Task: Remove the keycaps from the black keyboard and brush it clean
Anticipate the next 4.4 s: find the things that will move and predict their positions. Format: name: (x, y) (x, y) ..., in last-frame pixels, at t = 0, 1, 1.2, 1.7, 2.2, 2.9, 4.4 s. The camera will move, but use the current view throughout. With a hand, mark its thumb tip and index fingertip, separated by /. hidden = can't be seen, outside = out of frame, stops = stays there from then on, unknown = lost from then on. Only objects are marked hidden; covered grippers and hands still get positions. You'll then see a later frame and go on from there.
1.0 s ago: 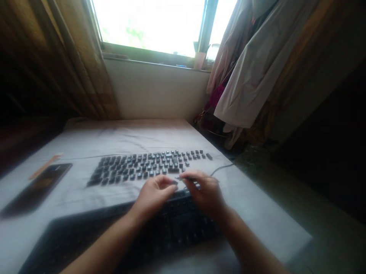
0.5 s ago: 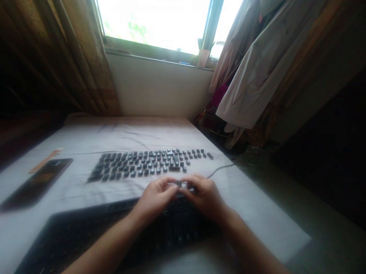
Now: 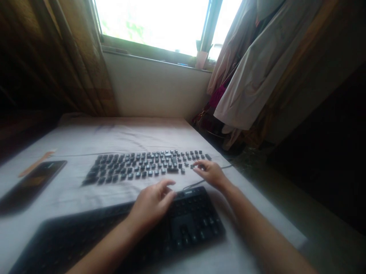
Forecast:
wire keycap puller: (202, 165) (212, 161) (225, 170) (219, 193) (219, 206) (216, 209) (219, 209)
left hand: (174, 192)/(176, 185) (181, 217)/(177, 188) (185, 246)/(180, 195) (174, 260)/(181, 198) (174, 259)/(180, 199) (175, 257)/(181, 199) (197, 218)/(196, 215)
right hand: (194, 169)/(192, 167) (202, 157)/(200, 165) (227, 157)/(215, 170) (214, 199)/(210, 197) (211, 214)/(209, 215) (207, 214)/(205, 217) (207, 210)/(202, 212)

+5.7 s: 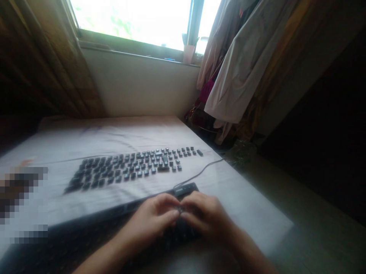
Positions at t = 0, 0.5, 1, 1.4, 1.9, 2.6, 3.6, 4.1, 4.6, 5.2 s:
wire keycap puller: (194, 209) (197, 165) (195, 165) (200, 163) (222, 168) (213, 189) (209, 200) (213, 190) (199, 203) (195, 201)
black keycap: (181, 209) (188, 166) stops
black keycap: hidden hidden hidden hidden hidden hidden hidden (197, 205) (180, 207) (178, 194)
left hand: (182, 213)/(179, 207) (176, 206)/(177, 204) (175, 205)/(177, 206) (172, 204)/(174, 204) (176, 268)/(176, 196) (166, 254)/(176, 197) (168, 252)/(176, 196) (178, 256)/(176, 196) (183, 212)/(184, 211) (178, 206)/(176, 204)
right hand: (183, 213)/(182, 211) (189, 167)/(189, 166) (185, 167)/(186, 164) (189, 160)/(191, 161) (227, 155)/(213, 168) (206, 199)/(203, 195) (200, 208)/(200, 210) (203, 194)/(203, 195) (187, 205)/(184, 206) (188, 200)/(182, 200)

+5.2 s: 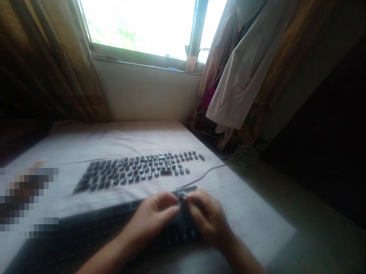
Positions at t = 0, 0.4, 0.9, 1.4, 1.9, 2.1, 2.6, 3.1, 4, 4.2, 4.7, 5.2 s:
black keyboard: (119, 234) (119, 234) (119, 234) (119, 234) (119, 234) (119, 234) (119, 234) (136, 231) (152, 235) (150, 234) (147, 231) (147, 231)
wire keycap puller: (197, 203) (193, 206) (206, 173) (200, 168) (200, 168) (200, 168) (209, 183) (214, 194) (232, 180) (187, 198) (113, 232) (101, 250)
black keycap: (181, 196) (177, 202) (195, 173) (193, 169) (193, 169) (193, 170) stops
left hand: (181, 208)/(178, 206) (180, 206)/(174, 204) (174, 200)/(175, 196) (174, 203)/(176, 202) (173, 200)/(174, 199) (171, 199)/(173, 198) (113, 192)/(113, 188) unknown
right hand: (190, 202)/(185, 202) (182, 207)/(176, 203) (197, 176)/(194, 173) (191, 170)/(192, 166) (192, 171)/(193, 166) (192, 170)/(193, 166) (201, 185)/(200, 187) (203, 196)/(200, 195) (216, 170)/(214, 176) (193, 177)/(173, 195) (98, 237)/(101, 231) (88, 264)/(77, 260)

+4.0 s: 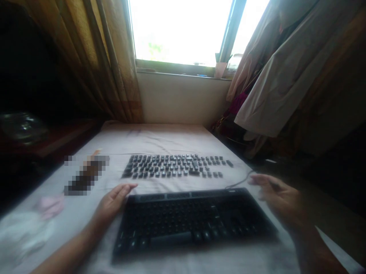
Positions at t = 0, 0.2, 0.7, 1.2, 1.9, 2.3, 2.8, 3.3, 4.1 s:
wire keycap puller: (273, 186) (230, 192) (160, 209) (152, 220) (145, 229) (137, 235) (135, 237) (136, 237) (138, 234)
left hand: (130, 185)/(136, 187) (132, 186)/(134, 188) (131, 197)/(138, 194) (130, 196)/(137, 192) (131, 196)/(138, 195) stops
right hand: (254, 174)/(250, 180) (237, 173)/(214, 188) (149, 211)/(150, 207) (144, 228)/(137, 223) (133, 236)/(128, 233) (127, 242)/(122, 237) (127, 241)/(122, 240) (127, 241)/(121, 242) (129, 237)/(127, 236)

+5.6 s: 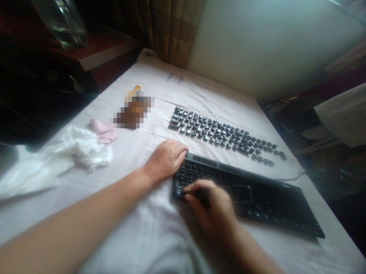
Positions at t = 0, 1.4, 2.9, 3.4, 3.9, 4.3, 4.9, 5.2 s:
wire keycap puller: (203, 195) (232, 188) (225, 184) (235, 184) (218, 195) (217, 198) (209, 200) (213, 194)
black keycap: (180, 193) (202, 178) (169, 135) stops
left hand: (185, 152)/(187, 152) (202, 173)/(198, 163) (167, 136)/(168, 132) (168, 136)/(166, 132) (179, 144)/(178, 139) (185, 151)/(183, 148) (185, 153)/(183, 152) (185, 153)/(183, 152)
right hand: (191, 193)/(190, 190) (215, 183)/(217, 179) (212, 182)/(212, 178) (218, 186)/(219, 185) (206, 196)/(204, 193) (204, 197)/(201, 194) (200, 197)/(194, 199) (201, 193)/(200, 192)

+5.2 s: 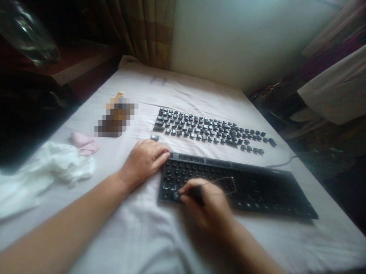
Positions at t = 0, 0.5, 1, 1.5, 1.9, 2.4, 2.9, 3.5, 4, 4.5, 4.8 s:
wire keycap puller: (197, 192) (211, 179) (215, 182) (215, 184) (215, 179) (211, 180) (208, 182) (210, 181) (222, 176) (209, 197) (207, 198)
black keycap: (177, 196) (183, 186) (188, 178) (191, 178) (188, 174) (163, 140) (163, 139) stops
left hand: (170, 155)/(169, 153) (170, 154)/(169, 153) (185, 178)/(184, 166) (189, 185)/(189, 179) (188, 180)/(185, 172) (163, 141)/(163, 138) (164, 139)/(164, 136) (165, 140)/(164, 138) (165, 140)/(163, 135) (159, 156)/(164, 150) (164, 158)/(168, 152)
right hand: (186, 193)/(184, 192) (196, 183)/(198, 180) (200, 180)/(199, 177) (201, 180)/(200, 178) (202, 176)/(201, 174) (201, 177)/(198, 176) (199, 180)/(197, 178) (201, 179)/(199, 177) (206, 179)/(206, 177) (201, 197)/(200, 194) (198, 197)/(196, 194)

